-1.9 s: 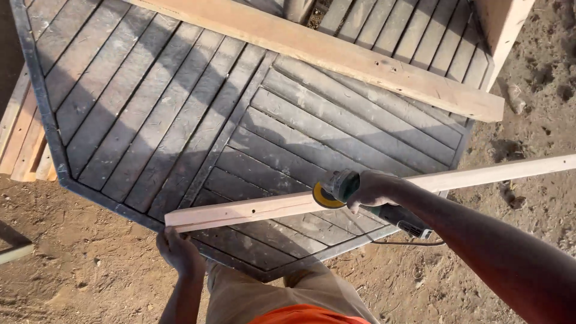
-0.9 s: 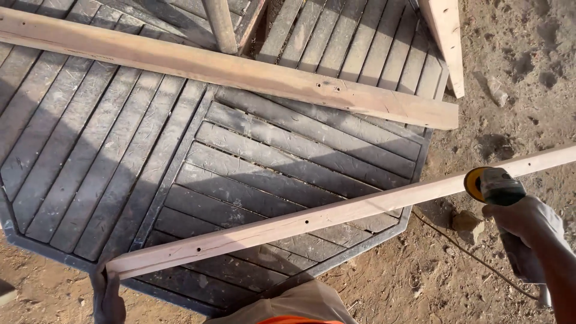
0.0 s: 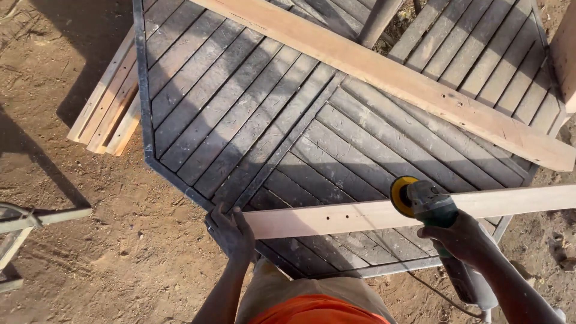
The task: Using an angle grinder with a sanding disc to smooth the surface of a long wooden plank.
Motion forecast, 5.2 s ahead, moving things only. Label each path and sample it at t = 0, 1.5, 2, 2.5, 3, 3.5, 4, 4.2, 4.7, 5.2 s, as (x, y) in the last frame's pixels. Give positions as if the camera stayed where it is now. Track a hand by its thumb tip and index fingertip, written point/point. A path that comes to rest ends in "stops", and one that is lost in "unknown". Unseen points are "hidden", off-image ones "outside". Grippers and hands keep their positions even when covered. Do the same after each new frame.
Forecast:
long pale wooden plank: (468, 205) (436, 205) (475, 203) (466, 207) (462, 206) (417, 214) (393, 221) (390, 219) (384, 219) (385, 218)
angle grinder with yellow sanding disc: (445, 234) (336, 205) (473, 210) outside (512, 233) (348, 233) (288, 242) (280, 239) (266, 237) (263, 233)
left hand: (234, 209)/(222, 205) (235, 218)/(231, 211) (233, 220)/(230, 215) (232, 219)/(229, 215) (238, 216)/(234, 207) (221, 206)/(232, 198) (195, 196)/(220, 187) stops
right hand: (421, 236)/(429, 229) (314, 218)/(329, 209) (454, 216)/(457, 208) outside (490, 238)/(500, 230) (330, 242)/(348, 222) (273, 255)/(288, 233) (264, 254)/(280, 234) (249, 254)/(267, 232) (245, 247)/(266, 228)

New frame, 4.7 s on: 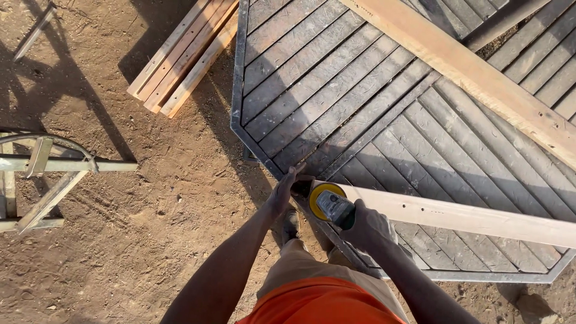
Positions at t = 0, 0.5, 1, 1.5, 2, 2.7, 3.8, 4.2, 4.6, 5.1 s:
long pale wooden plank: (504, 223) (501, 222) (515, 225) (535, 230) (540, 229) (549, 229) (561, 233) (557, 236) (567, 232) (498, 223)
angle grinder with yellow sanding disc: (356, 221) (351, 216) (388, 238) (425, 261) (482, 248) (375, 192) outside outside outside (425, 229)
left hand: (292, 168)/(307, 162) (293, 166)/(304, 162) (308, 181)/(307, 165) (316, 191)/(317, 177) (323, 197)/(311, 182) (319, 200)/(312, 187) (362, 228)/(370, 190) (372, 246)/(365, 229) (340, 209)/(336, 191) (286, 190)/(288, 205)
right hand: (338, 233)/(355, 216) (333, 226)/(353, 211) (369, 240)/(391, 232) (406, 259)/(429, 253) (460, 243)/(482, 242) (361, 196)/(371, 192) outside outside (567, 315)/(573, 309) (393, 228)/(411, 214)

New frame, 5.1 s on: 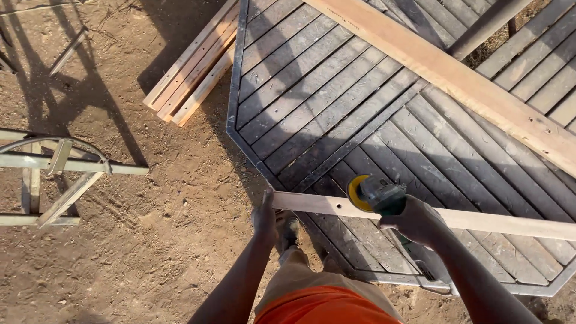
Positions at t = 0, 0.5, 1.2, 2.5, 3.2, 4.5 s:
long pale wooden plank: (472, 221) (482, 217) (522, 225) (510, 199) (441, 170) (513, 200)
angle grinder with yellow sanding disc: (400, 225) (335, 201) (563, 238) (558, 240) (355, 161) (490, 181)
left hand: (270, 186)/(274, 202) (269, 188)/(273, 201) (266, 188)/(269, 197) (285, 151)/(271, 144) (250, 146)/(240, 150) (247, 151)/(244, 149)
right hand: (368, 223)/(389, 212) (317, 209)/(331, 196) (538, 241)/(547, 234) (534, 239)/(546, 226) (329, 163)/(350, 155) (470, 185)/(480, 181)

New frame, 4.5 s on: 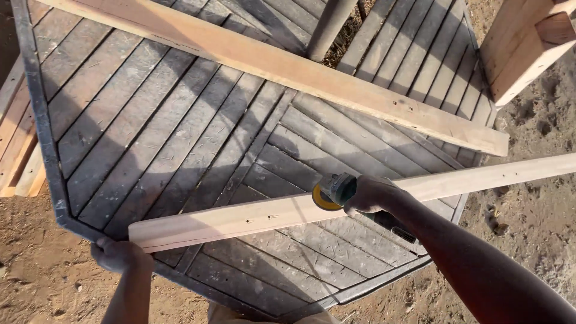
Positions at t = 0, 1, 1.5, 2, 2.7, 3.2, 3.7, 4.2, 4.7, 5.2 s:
long pale wooden plank: (396, 192) (387, 194) (386, 195) (389, 192) (395, 195) (413, 194) (380, 200) (341, 215) (316, 231) (334, 223)
angle grinder with yellow sanding disc: (364, 202) (465, 212) (291, 249) (397, 222) (354, 255) (474, 251) (407, 252) (281, 284) (203, 283) (196, 284)
left hand: (98, 242)/(96, 237) (119, 269)/(103, 259) (103, 238)/(99, 238) (99, 230)/(97, 237) (176, 208)/(144, 205) (259, 239)/(248, 203) (141, 264)/(133, 221) (132, 269)/(127, 224) (88, 242)/(109, 222) (86, 217)/(126, 207)
right hand: (347, 215)/(357, 201) (446, 211)/(454, 207) (278, 255)/(289, 231) (376, 224)/(399, 216) (344, 261)/(351, 240) (459, 250)/(479, 248) (391, 256)/(407, 242) (272, 293)/(287, 272) (180, 298)/(188, 276) (178, 301)/(183, 275)

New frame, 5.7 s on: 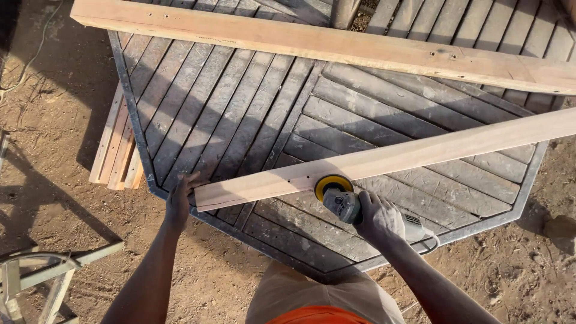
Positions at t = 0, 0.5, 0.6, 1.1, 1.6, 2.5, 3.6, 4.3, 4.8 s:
long pale wooden plank: (414, 154) (440, 150) (449, 146) (447, 148) (415, 178) (319, 226) (312, 226) (315, 223) (309, 224)
angle grinder with yellow sanding disc: (367, 212) (522, 193) (540, 194) (529, 218) (536, 237) (332, 243) (364, 259) (360, 272) (342, 279)
left hand: (181, 174)/(199, 169) (226, 172)/(216, 183) (247, 168)/(231, 176) (381, 177)/(376, 143) (353, 217)/(346, 184) (252, 262)/(237, 233) (242, 266)/(224, 229) stops
right hand: (356, 219)/(361, 202) (501, 195)/(511, 183) (522, 195)/(535, 183) (510, 217)/(532, 215) (513, 230)/(536, 227) (315, 250)/(326, 230) (349, 264)/(366, 249) (345, 283)/(361, 264) (324, 286)/(342, 266)

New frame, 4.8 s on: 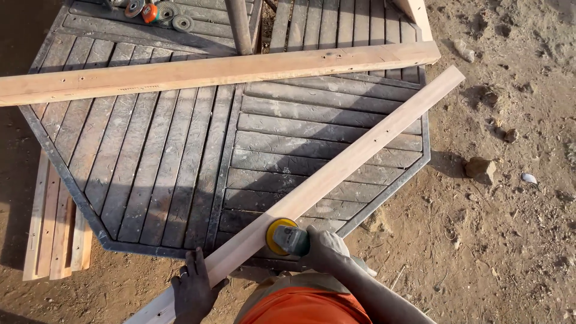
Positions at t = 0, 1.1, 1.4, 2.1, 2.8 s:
long pale wooden plank: (275, 220) (309, 192) (316, 188) stops
angle grinder with yellow sanding disc: (313, 247) (423, 128) (396, 158) (411, 149) (418, 153)
left hand: (229, 280)/(198, 249) (291, 224)/(257, 209) (318, 205)/(289, 186) stops
right hand: (299, 258)/(310, 237) (407, 130)/(417, 128) (389, 164)/(391, 150) (405, 154)/(405, 141) (412, 157)/(410, 150)

